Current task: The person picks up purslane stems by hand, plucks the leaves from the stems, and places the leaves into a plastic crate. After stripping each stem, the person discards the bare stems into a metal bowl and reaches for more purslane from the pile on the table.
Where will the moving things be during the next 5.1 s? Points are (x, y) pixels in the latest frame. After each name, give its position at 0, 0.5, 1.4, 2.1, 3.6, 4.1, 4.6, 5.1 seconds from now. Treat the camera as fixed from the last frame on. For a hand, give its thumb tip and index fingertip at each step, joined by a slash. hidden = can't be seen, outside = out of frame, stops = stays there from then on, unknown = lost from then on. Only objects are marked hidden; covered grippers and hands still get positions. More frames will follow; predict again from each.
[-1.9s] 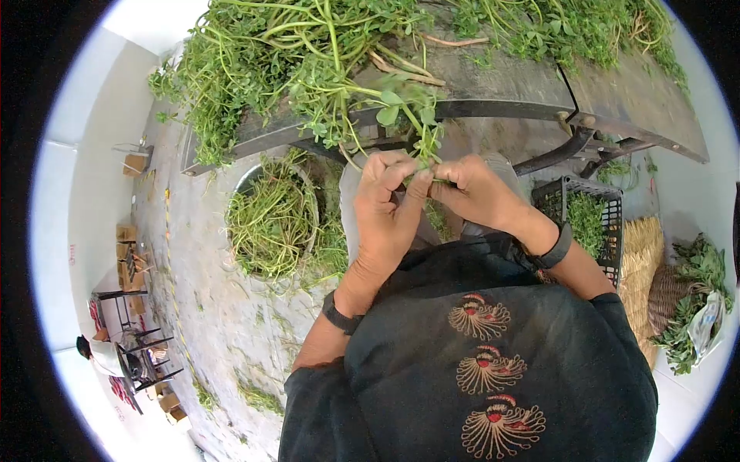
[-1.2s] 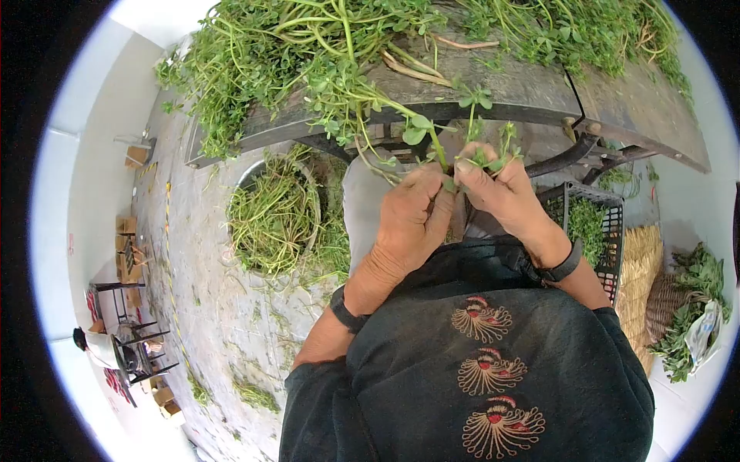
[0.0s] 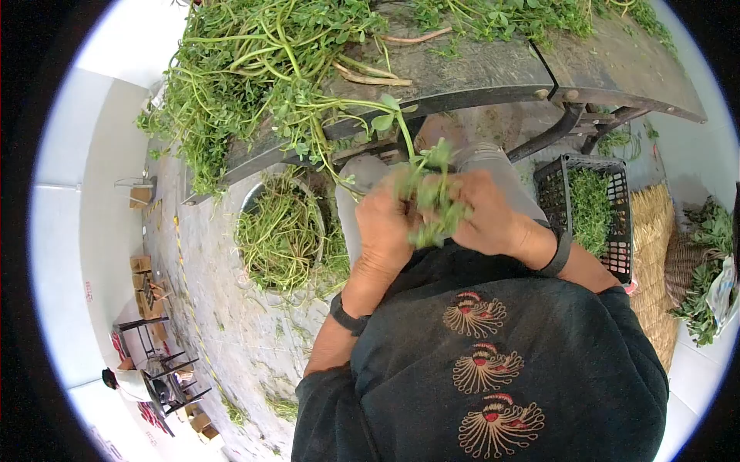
short purslane branch: (410, 150) (409, 146) (451, 150) (461, 154) (461, 159) (455, 158) (430, 166) (465, 173)
bunch of purslane leaves: (437, 202) (466, 148) (517, 125) (510, 132) (507, 135) (499, 140) (520, 155) (601, 211)
left hand: (420, 185)/(414, 173) (416, 177)/(389, 145) (452, 151)/(463, 150) (466, 170)/(470, 174) (465, 168)/(467, 175) (457, 172)/(457, 171) (445, 157)/(450, 157) (477, 159)/(480, 165)
right hand: (432, 216)/(425, 202) (444, 161)/(448, 169) (502, 133)/(483, 134) (487, 145)/(479, 151) (478, 147)/(475, 150) (470, 156)/(469, 153) (514, 171)/(515, 151) (598, 221)/(609, 209)

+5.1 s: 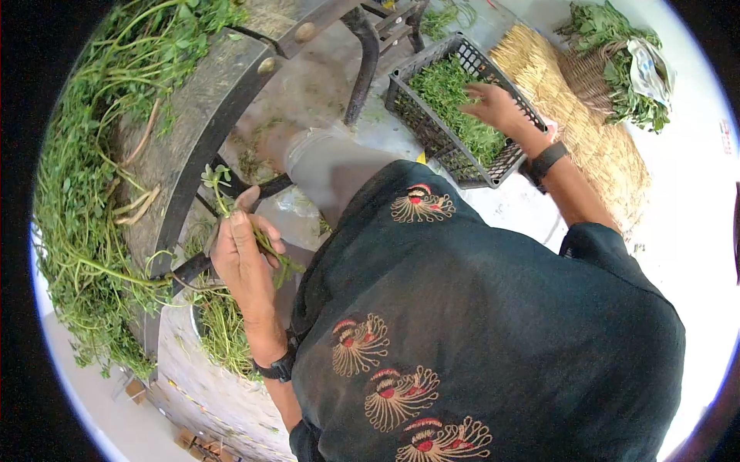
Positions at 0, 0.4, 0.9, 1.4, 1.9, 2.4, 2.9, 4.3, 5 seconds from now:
short purslane branch: (245, 224) (277, 218) (263, 240) hidden hidden hidden hidden hidden hidden
long purslane stem: (116, 274) (116, 274) (116, 274) (116, 274) (146, 300) (164, 290) (132, 299) (201, 257) (188, 242)
bunch of purslane leaves: hidden hidden (240, 191) (225, 294) (173, 257) (208, 278) (203, 275) hidden (206, 242)
left hand: (237, 208)/(258, 196) (282, 229)/(286, 232) (274, 240)/(284, 232) (224, 256)/(232, 252) (164, 301)/(177, 294) (181, 281)/(196, 278) (144, 300)/(145, 296) (228, 245)/(224, 245) (221, 236)/(222, 237)
right hand: (458, 111)/(462, 89) (274, 210)/(275, 193) (244, 216)/(232, 216) (227, 302)/(215, 312) (167, 279)/(182, 274) (212, 298)/(218, 280) (198, 296)/(226, 294) (201, 220)/(218, 230) (213, 286)/(191, 277)

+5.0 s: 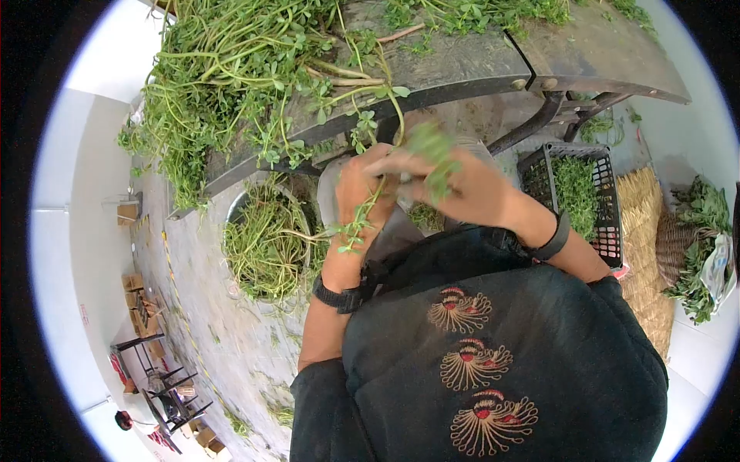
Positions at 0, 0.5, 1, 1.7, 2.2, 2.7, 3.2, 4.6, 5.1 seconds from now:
long purslane stem: (397, 141) (382, 134) (400, 161) (381, 159) (405, 170) (419, 176) (419, 182) (408, 215) (406, 211)
bunch of purslane leaves: (431, 156) (409, 241) (445, 118) (431, 148) (456, 101) (442, 115) (440, 123) (415, 204) (423, 159)
left hand: (402, 161)/(396, 162) (388, 141)/(384, 164) (407, 169)/(399, 175) (396, 149)/(401, 157) (421, 173)/(426, 166) (442, 183)/(433, 173) (435, 177)/(437, 175) (425, 267)/(440, 253) (423, 205)/(434, 209)
right hand: (400, 188)/(387, 167) (410, 241)/(401, 233) (428, 133)/(421, 146) (410, 178)/(407, 169) (441, 129)/(430, 135) (416, 139)/(416, 131) (422, 151)/(424, 144) (416, 221)/(420, 229) (418, 182)/(417, 181)

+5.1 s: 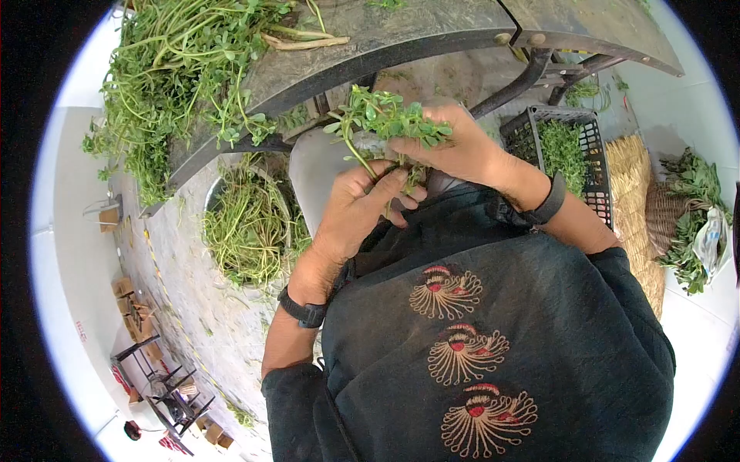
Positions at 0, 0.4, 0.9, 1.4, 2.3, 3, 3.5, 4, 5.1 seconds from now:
long purslane stem: (376, 178) (377, 175) (364, 180) (351, 167) (371, 162) (375, 160) (400, 156) (329, 168) (242, 195)
bunch of purslane leaves: (395, 119) (394, 110) (395, 103) (403, 118) (446, 110) (432, 114) (438, 106) (500, 100) hidden
left hand: (398, 171)/(413, 175) (402, 175)/(407, 176) (398, 181)/(394, 177) (371, 145)/(388, 159) (395, 161)/(387, 163) (401, 180)/(398, 172) (410, 165)/(407, 157) (255, 170)/(268, 165) (146, 258)/(152, 248)
right hand: (391, 145)/(390, 144) (403, 136)/(402, 142) (398, 118)/(399, 142) (397, 162)/(389, 153) (419, 119)/(420, 134) (407, 136)/(414, 141) (418, 126)/(416, 135) (476, 118)/(476, 109) (527, 123)/(527, 128)

